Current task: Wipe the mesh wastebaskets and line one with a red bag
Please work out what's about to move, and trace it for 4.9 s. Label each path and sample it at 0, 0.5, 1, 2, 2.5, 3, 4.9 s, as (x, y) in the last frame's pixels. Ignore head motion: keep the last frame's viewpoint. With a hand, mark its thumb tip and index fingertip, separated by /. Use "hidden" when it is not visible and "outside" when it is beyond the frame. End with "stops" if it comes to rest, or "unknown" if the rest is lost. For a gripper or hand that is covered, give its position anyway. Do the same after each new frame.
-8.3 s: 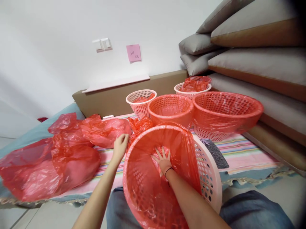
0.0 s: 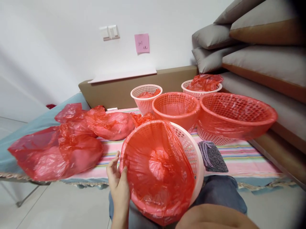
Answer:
large pink mesh wastebasket: (163, 170) (170, 170) (166, 175) (161, 176) (162, 174) (161, 175) (161, 178)
red plastic liner bag: (157, 170) (164, 168) (161, 175) (160, 176) (161, 174) (161, 175) (163, 177)
left hand: (126, 163)/(118, 158) (135, 161)/(124, 157) (131, 168)/(123, 160) (129, 174)/(119, 168) (129, 172)/(121, 165) (129, 173)/(121, 166) (170, 164)/(170, 160)

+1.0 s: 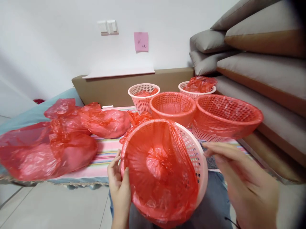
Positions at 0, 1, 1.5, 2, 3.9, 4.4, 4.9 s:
large pink mesh wastebasket: (164, 170) (159, 172) (160, 170) (159, 172) (159, 174) (161, 179) (156, 177)
left hand: (129, 165)/(121, 157) (127, 171)/(117, 165) (127, 168)/(119, 162) (127, 170)/(118, 164) (167, 161)/(167, 157) (165, 180)/(168, 156) (164, 178)/(167, 159)
right hand: (214, 164)/(200, 157) (206, 171)/(207, 177) (202, 169)/(203, 175) (197, 174)/(190, 169) (187, 176)/(185, 166) (195, 173)/(196, 160) (192, 168)/(194, 151)

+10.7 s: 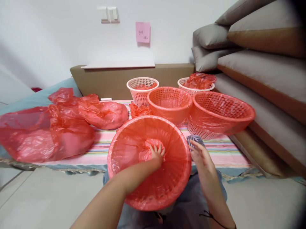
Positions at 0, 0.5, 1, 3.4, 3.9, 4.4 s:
large pink mesh wastebasket: hidden (149, 166) (151, 162) (154, 174) (153, 178) (151, 174)
red plastic liner bag: hidden (151, 164) (153, 161) (153, 169) stops
right hand: (192, 150)/(192, 141) (183, 153)/(189, 140) (185, 150)/(189, 137) (151, 164)/(141, 150) stops

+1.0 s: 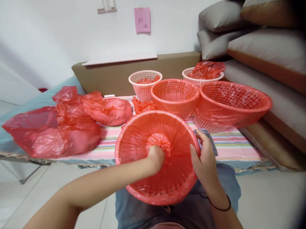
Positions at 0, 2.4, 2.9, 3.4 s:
large pink mesh wastebasket: (157, 157) (161, 167) (159, 171) (158, 168)
red plastic liner bag: (159, 155) (159, 163) stops
left hand: (169, 158)/(167, 152) (112, 114)/(137, 114) unknown
right hand: (192, 144)/(196, 131) (157, 158)/(146, 145) stops

